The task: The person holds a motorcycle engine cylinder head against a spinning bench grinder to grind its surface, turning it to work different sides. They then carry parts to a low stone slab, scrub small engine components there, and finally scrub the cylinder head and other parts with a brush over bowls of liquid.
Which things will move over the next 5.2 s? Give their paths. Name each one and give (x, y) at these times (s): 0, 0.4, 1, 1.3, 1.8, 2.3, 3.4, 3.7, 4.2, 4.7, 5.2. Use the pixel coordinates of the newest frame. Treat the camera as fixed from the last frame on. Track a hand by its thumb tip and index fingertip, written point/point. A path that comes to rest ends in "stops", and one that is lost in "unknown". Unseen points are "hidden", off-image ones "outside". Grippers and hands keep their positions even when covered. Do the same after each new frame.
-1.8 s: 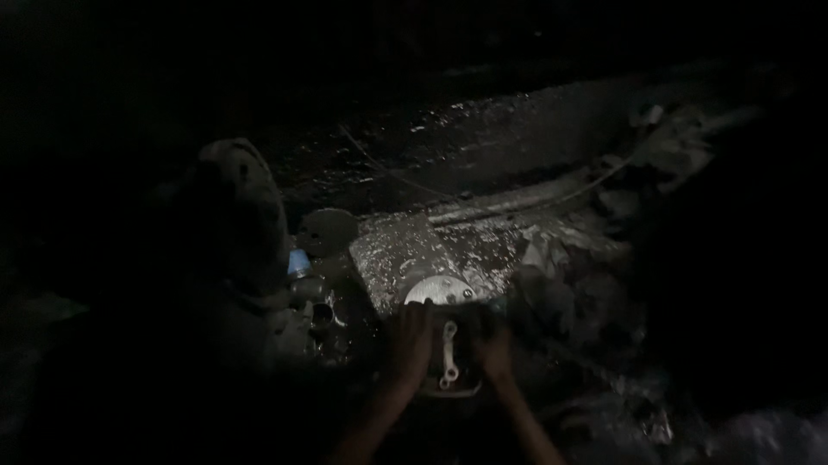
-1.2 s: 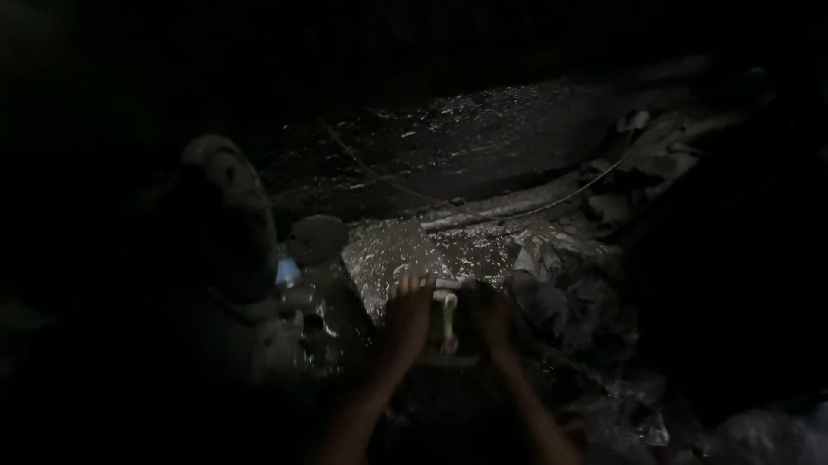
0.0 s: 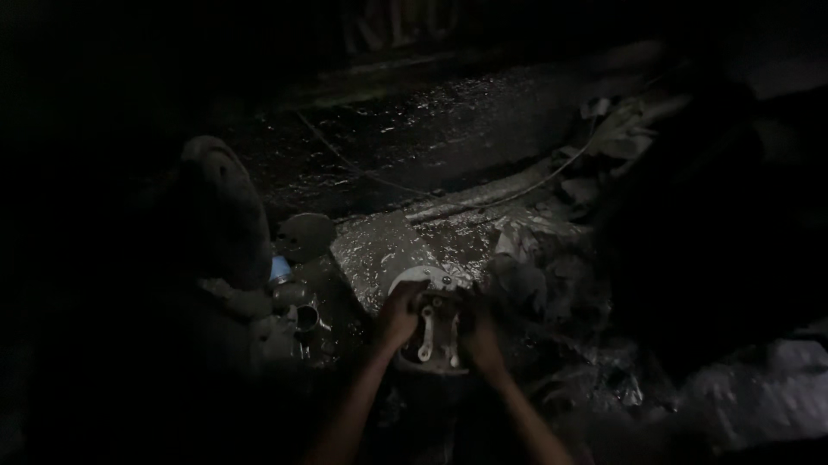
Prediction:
finned metal cylinder head: (437, 332) (433, 331) (433, 342) (423, 258) (423, 259) (423, 258) (418, 271) (423, 321) stops
left hand: (422, 294)/(432, 269) (410, 282)/(417, 272) (410, 302)/(419, 286) (403, 239)/(396, 224) (402, 239)/(401, 228) (400, 242)/(399, 228) (393, 251)/(386, 243) (399, 280)/(399, 265) (398, 290)/(396, 280) (398, 286)/(393, 277) (398, 284)/(392, 266)
right hand: (452, 305)/(456, 268) (443, 290)/(440, 262) (445, 303)/(449, 274) (439, 237)/(438, 223) (439, 233)/(441, 221) (435, 228)/(435, 213) (433, 246)/(434, 230) (437, 279)/(437, 266) (435, 283)/(433, 270) stops

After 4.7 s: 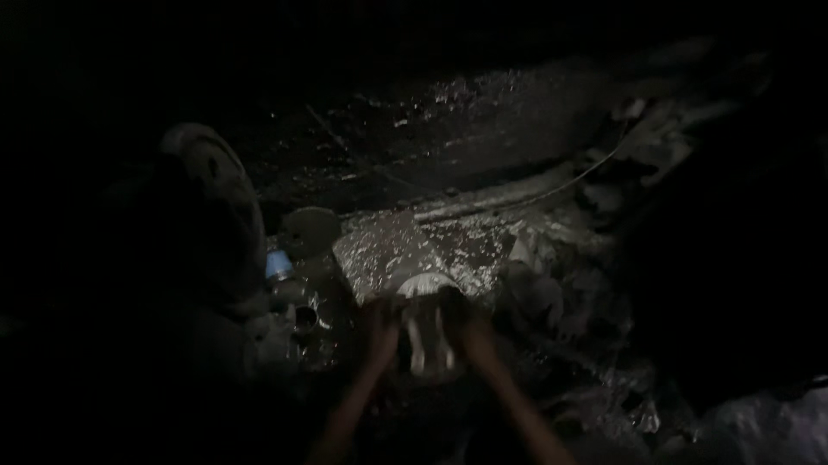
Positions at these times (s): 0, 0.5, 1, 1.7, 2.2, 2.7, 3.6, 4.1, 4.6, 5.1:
finned metal cylinder head: (428, 337) (426, 335) (428, 340) (427, 269) (428, 268) (422, 271) (440, 343) (437, 376) outside hidden
left hand: (402, 291)/(397, 281) (402, 290)/(397, 271) (402, 283)/(404, 270) (410, 245)/(403, 230) (407, 243)/(404, 231) (399, 247)/(396, 238) (415, 288)/(410, 282) (425, 322)/(421, 297) outside unknown
right hand: (437, 289)/(443, 284) (438, 291)/(441, 281) (441, 291)/(440, 268) (446, 237)/(445, 228) (447, 237)/(445, 226) (440, 243)/(443, 232) (448, 292)/(450, 273) (439, 316)/(450, 311) outside unknown

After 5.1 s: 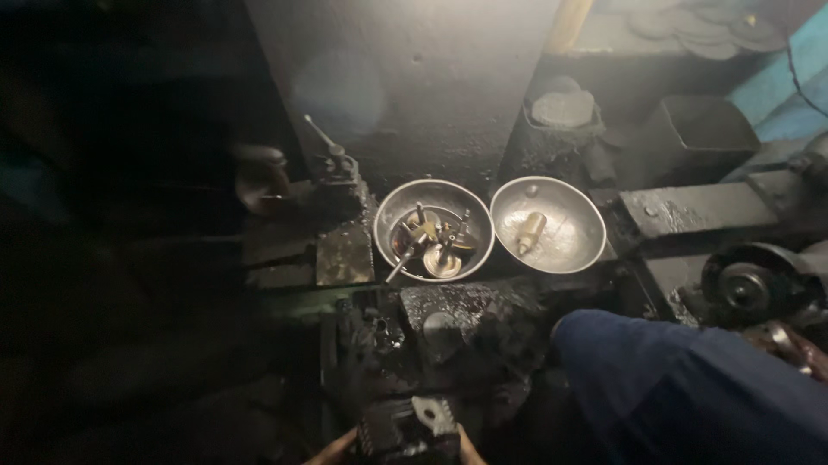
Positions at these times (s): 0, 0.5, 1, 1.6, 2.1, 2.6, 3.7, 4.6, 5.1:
finned metal cylinder head: (408, 431) (392, 397) (347, 378) (296, 361) (279, 327) (355, 230) (393, 223) (384, 211) (389, 208)
long-handled cleaning brush: (409, 253) (409, 253) (409, 253) (452, 205) (456, 210) (434, 192) (459, 202) (466, 217) (460, 206)
left hand: (384, 423)/(386, 428) (345, 384)/(353, 385) (281, 369)/(318, 355) (229, 349)/(267, 338) (214, 320)/(250, 311) (321, 218)/(343, 222) (367, 212)/(375, 218) (350, 208)/(370, 212) (359, 203)/(380, 209)
right hand: (427, 396)/(409, 412) (431, 368)/(410, 386) (418, 318)/(412, 301) (454, 217)/(449, 210) (453, 223)/(453, 216) (434, 213)/(432, 207) (442, 233)/(440, 221) (449, 248)/(448, 234) (449, 227)/(451, 215)

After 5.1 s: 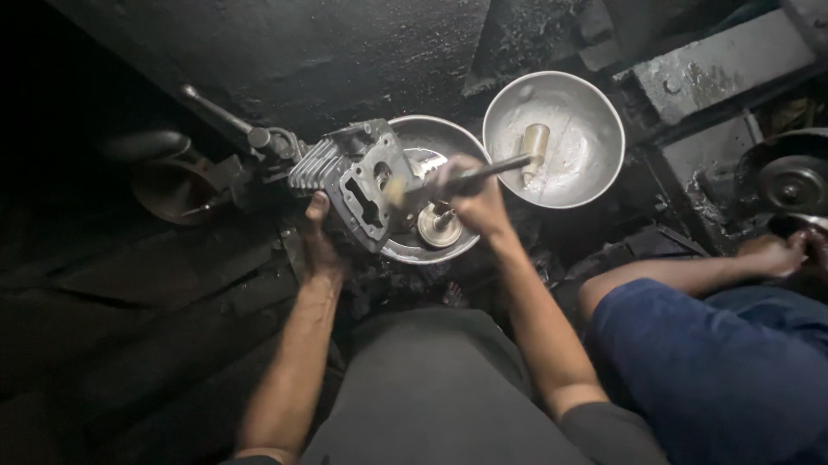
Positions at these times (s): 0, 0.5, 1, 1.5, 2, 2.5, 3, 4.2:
finned metal cylinder head: (358, 183) (328, 181) (338, 196) (367, 182) (361, 183) (348, 179) (337, 187) (379, 172)
long-handled cleaning brush: (459, 180) (463, 139) (427, 122) (479, 161) (471, 207) (460, 185) (423, 145) (455, 188)
left hand: (318, 197)/(345, 183) (270, 203)/(304, 174) (279, 221)/(316, 191) (329, 193)/(350, 182) (318, 198)/(343, 182) (315, 203)/(330, 189) (257, 208)/(298, 175) (346, 175)/(358, 176)
right hand: (443, 192)/(444, 180) (444, 151)/(442, 142) (414, 136)/(415, 126) (443, 177)/(446, 171) (457, 214)/(457, 210) (444, 189)/(446, 185) (421, 157)/(418, 142) (437, 209)/(435, 201)

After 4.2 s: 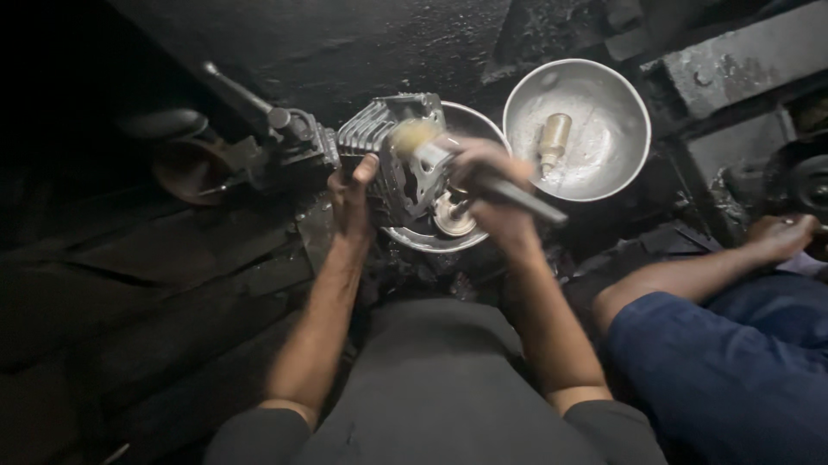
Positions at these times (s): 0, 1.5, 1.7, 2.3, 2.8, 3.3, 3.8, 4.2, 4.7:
finned metal cylinder head: (399, 158) (397, 180) (393, 182) (367, 180) (364, 182) (382, 178) (387, 180) (401, 187) (404, 149)
long-handled cleaning brush: (479, 176) (523, 181) (478, 210) (491, 108) (463, 101) (499, 188) (516, 181) (489, 157) (483, 161)
left hand: (366, 160)/(377, 161) (346, 197)/(372, 180) (350, 201)/(376, 182) (308, 198)/(334, 172) (280, 199)/(319, 167) (323, 183)/(365, 159) (325, 182)/(368, 157) (343, 185)/(383, 168) (374, 207)/(353, 158)
right hand: (459, 197)/(458, 189) (486, 193)/(489, 186) (467, 197)/(461, 191) (469, 132)/(468, 121) (444, 113)/(448, 102) (465, 188)/(466, 189) (486, 202)/(479, 190) (471, 156)/(476, 154) (492, 151)/(467, 148)

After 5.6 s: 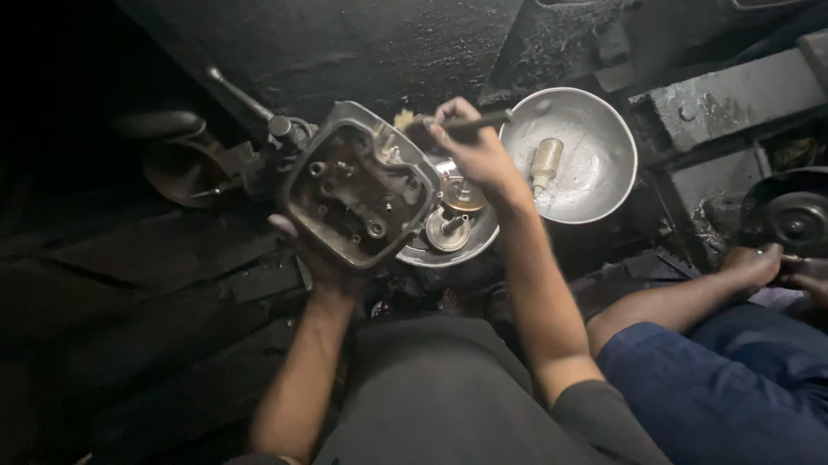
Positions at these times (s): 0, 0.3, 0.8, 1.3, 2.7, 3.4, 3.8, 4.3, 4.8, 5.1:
finned metal cylinder head: (358, 189) (339, 193) (379, 178) (399, 171) (398, 190) (406, 192) (408, 185) (397, 193) (404, 199) (385, 197)
long-handled cleaning brush: (453, 125) (429, 141) (500, 123) (494, 220) (464, 262) (493, 238) (459, 255) (527, 211) (469, 192) (515, 205)
left hand: (271, 216)/(320, 168) (252, 234)/(299, 182) (354, 212)/(359, 185) (350, 185)/(378, 164) (351, 195)/(376, 184) (351, 196)/(376, 186) (376, 221)/(381, 185) (358, 202)/(376, 189) (361, 193)/(377, 183) (338, 193)/(359, 183)
right hand: (432, 130)/(437, 128) (416, 142)/(425, 128) (460, 134)/(474, 121) (472, 234)/(472, 220) (454, 261)/(438, 239) (464, 245)/(461, 238) (442, 257)/(442, 248) (492, 207)/(495, 203) (465, 204)/(453, 191) (476, 217)/(476, 211)

